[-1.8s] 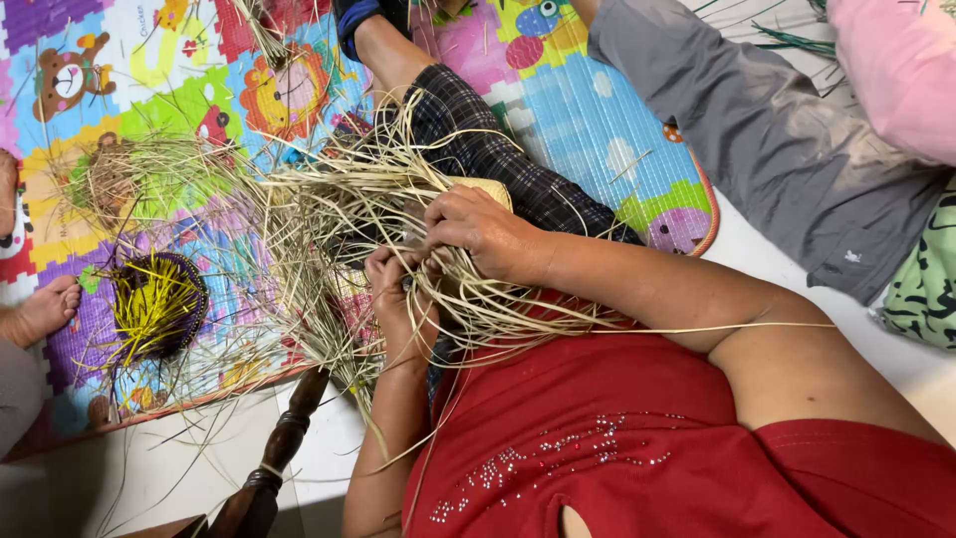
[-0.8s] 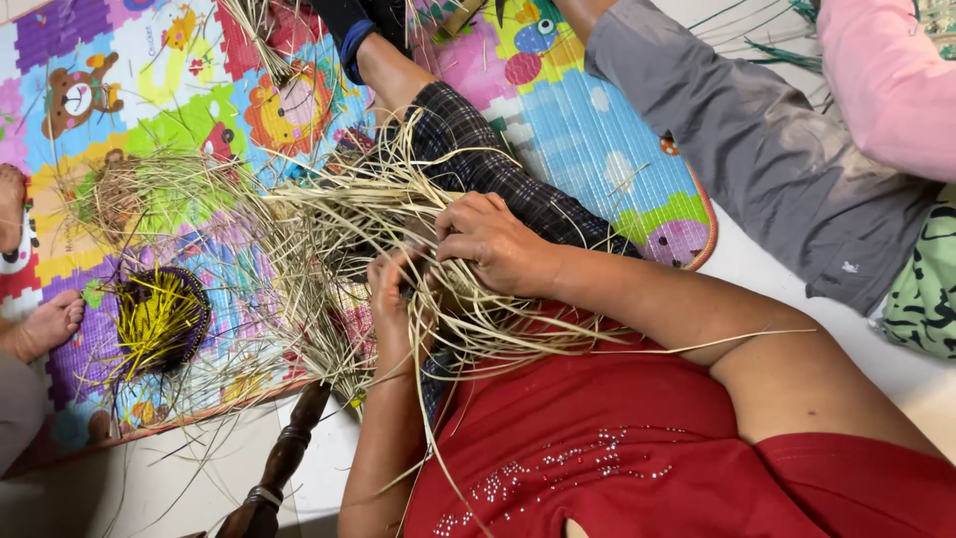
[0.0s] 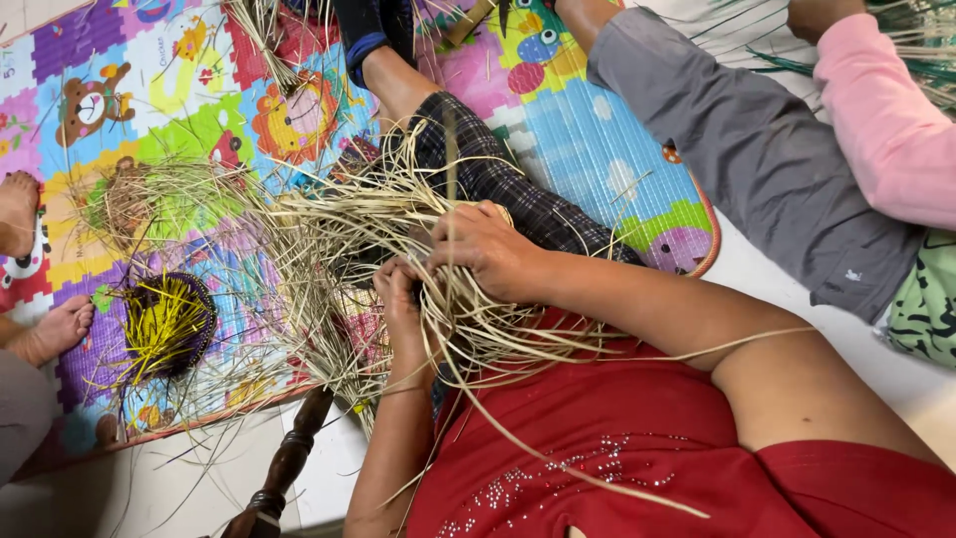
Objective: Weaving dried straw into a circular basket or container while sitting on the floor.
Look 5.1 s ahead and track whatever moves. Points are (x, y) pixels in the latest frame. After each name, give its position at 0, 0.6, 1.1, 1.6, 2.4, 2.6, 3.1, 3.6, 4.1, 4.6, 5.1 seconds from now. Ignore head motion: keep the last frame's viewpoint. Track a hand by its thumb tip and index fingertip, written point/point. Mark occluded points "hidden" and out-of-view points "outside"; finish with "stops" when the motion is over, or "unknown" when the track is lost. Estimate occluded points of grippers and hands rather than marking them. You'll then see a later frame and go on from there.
left hand: (421, 267)/(412, 270) (407, 257)/(412, 237) (436, 281)/(406, 273) (436, 260)/(427, 262) (449, 268)/(432, 248) (457, 263)/(441, 262) (405, 242)/(411, 230) (443, 265)/(432, 259) (404, 269)/(395, 245) (396, 233)/(399, 234) (440, 267)/(415, 224)
right hand: (441, 257)/(427, 267) (468, 265)/(441, 262) (450, 274)/(442, 265) (452, 257)/(444, 255) (451, 267)/(448, 250) (452, 263)/(447, 245) (453, 264)/(447, 247) (442, 252)/(445, 250) (454, 263)/(440, 266) (441, 249)/(437, 247) (440, 252)/(440, 252)

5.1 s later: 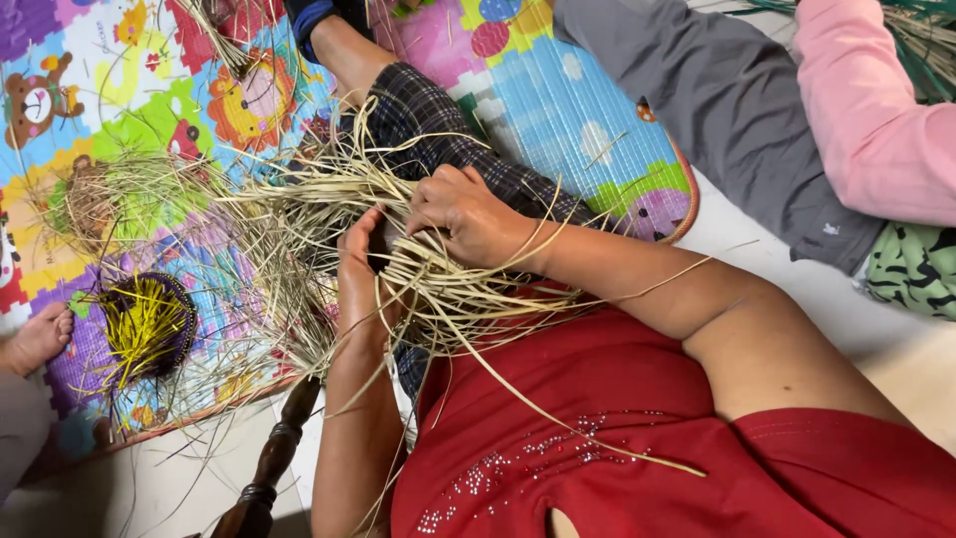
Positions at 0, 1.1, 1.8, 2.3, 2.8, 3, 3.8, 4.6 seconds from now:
left hand: (412, 251)/(380, 208) (406, 249)/(396, 242) (388, 246)/(375, 233) (392, 243)/(375, 225) (393, 248)/(368, 226) (399, 252)/(380, 235) (388, 248)/(362, 220) (417, 244)/(407, 239)
right hand: (407, 238)/(407, 237) (408, 239)/(405, 232) (403, 247)/(399, 237) (408, 248)/(394, 245) (397, 241)/(397, 231) (399, 242)/(404, 238) (414, 251)/(406, 244) (428, 239)/(418, 237)

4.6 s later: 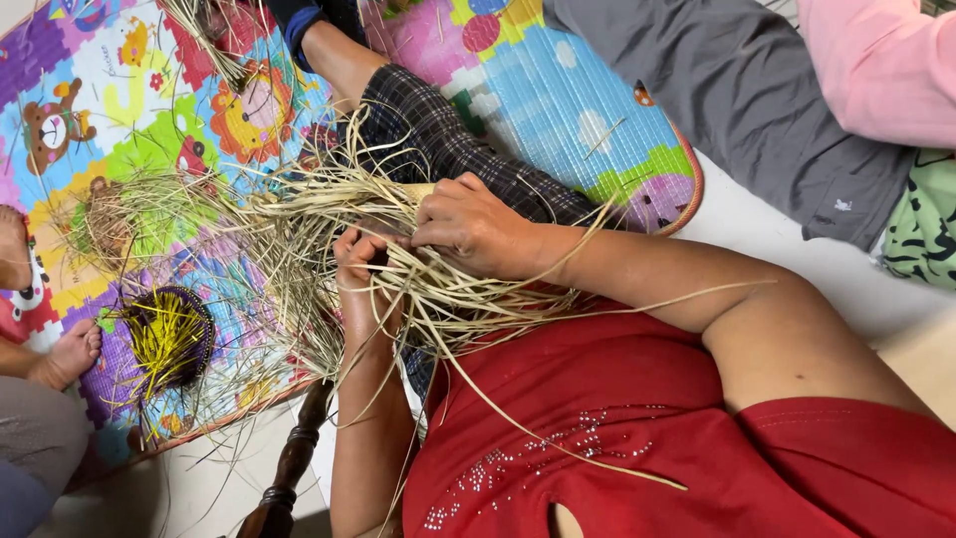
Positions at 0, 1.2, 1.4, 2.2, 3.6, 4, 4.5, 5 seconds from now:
partly woven straw basket: (415, 239) (429, 240) (432, 239) (432, 243) (427, 243) (424, 243) (434, 237) (436, 237)
left hand: (412, 246)/(403, 242) (412, 240)/(395, 232) (414, 244)/(401, 245) (407, 237)/(404, 244) (388, 244)/(379, 235) (358, 223)/(372, 221) (440, 238)/(407, 206) (454, 232)/(409, 216)
right hand: (418, 242)/(409, 240) (377, 202)/(370, 205) (415, 236)/(412, 235) (427, 241)/(422, 243) (418, 241)/(412, 236) (422, 270)/(406, 238) (480, 310)/(462, 303) (825, 26)/(792, 24)

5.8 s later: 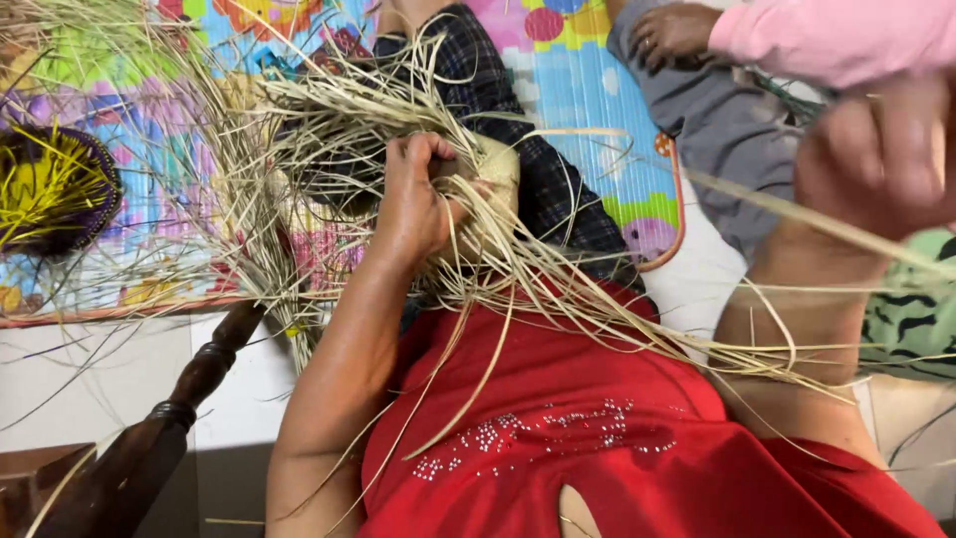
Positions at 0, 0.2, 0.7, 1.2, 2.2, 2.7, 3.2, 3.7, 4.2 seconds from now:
partly woven straw basket: (466, 191) (466, 188) (466, 180) (465, 184) (473, 172) (474, 174) stops
left hand: (490, 190)/(450, 153) (477, 195)/(452, 149) (495, 175)/(454, 139) (408, 64)/(428, 96) (418, 219)/(409, 221) (411, 220)/(410, 222) (432, 209)/(409, 215) (419, 201)/(405, 219) (417, 201)/(400, 186)
right hand: outside (577, 171)/(579, 165) (482, 238)/(456, 242) (491, 306)/(494, 308) (484, 297)/(493, 295) (488, 290)/(490, 293) (488, 291)/(489, 293) (727, 297)/(711, 263) (530, 124)/(527, 101)

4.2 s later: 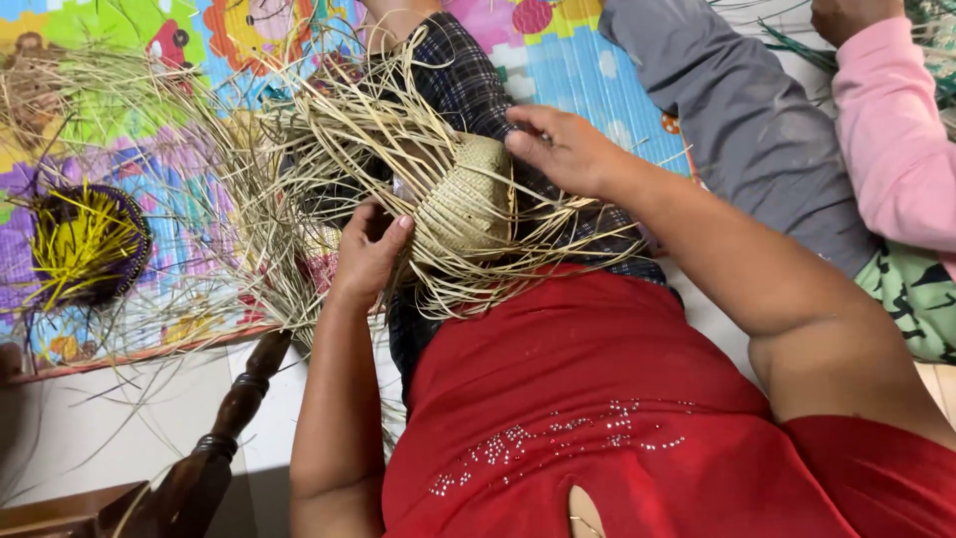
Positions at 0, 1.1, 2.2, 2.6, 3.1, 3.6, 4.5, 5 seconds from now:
partly woven straw basket: (457, 197) (464, 218) (451, 216) (461, 206) (458, 212) (452, 201) (448, 211) (450, 204)
left hand: (410, 224)/(394, 211) (464, 273)/(421, 249) (453, 269)/(396, 225) (462, 322)/(458, 316) (502, 256)/(482, 201) (494, 250)/(473, 190) (495, 250)/(480, 197) (484, 246)/(475, 205)
right hand: (507, 140)/(506, 117) (495, 202)/(491, 186) (504, 241)/(510, 214) (510, 238)/(516, 174) (527, 242)/(509, 187) (556, 245)/(548, 210) (476, 193)/(478, 189) (469, 228)/(475, 234)

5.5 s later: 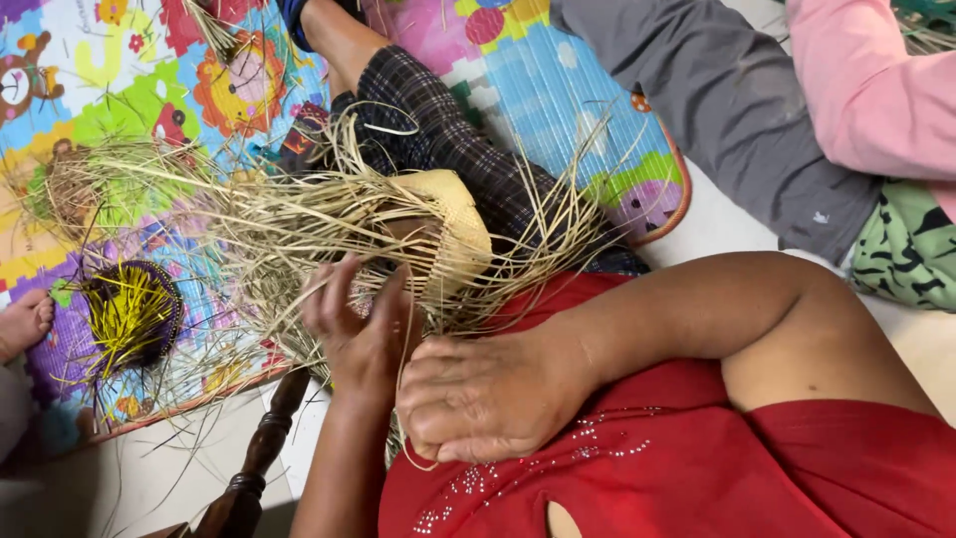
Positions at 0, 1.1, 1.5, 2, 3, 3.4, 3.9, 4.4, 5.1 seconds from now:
partly woven straw basket: (436, 233) (455, 221) (437, 230) (427, 236) (435, 229) (446, 221) (429, 229) (459, 233) (432, 242)
left hand: (404, 277)/(402, 262) (439, 229)/(431, 222) (427, 276)/(415, 278) (400, 333)/(408, 331) (383, 339)/(384, 352) (395, 314)/(392, 314) (379, 292)/(377, 296) (428, 298)/(421, 303) (364, 351)/(361, 360)
right hand: (441, 447)/(440, 451) (471, 217)/(445, 178) (442, 211)/(421, 177) (439, 197)/(413, 163) (443, 178)/(431, 145) (448, 189)/(431, 139) (421, 210)/(442, 160) (453, 167)/(470, 155) (452, 262)/(429, 189)

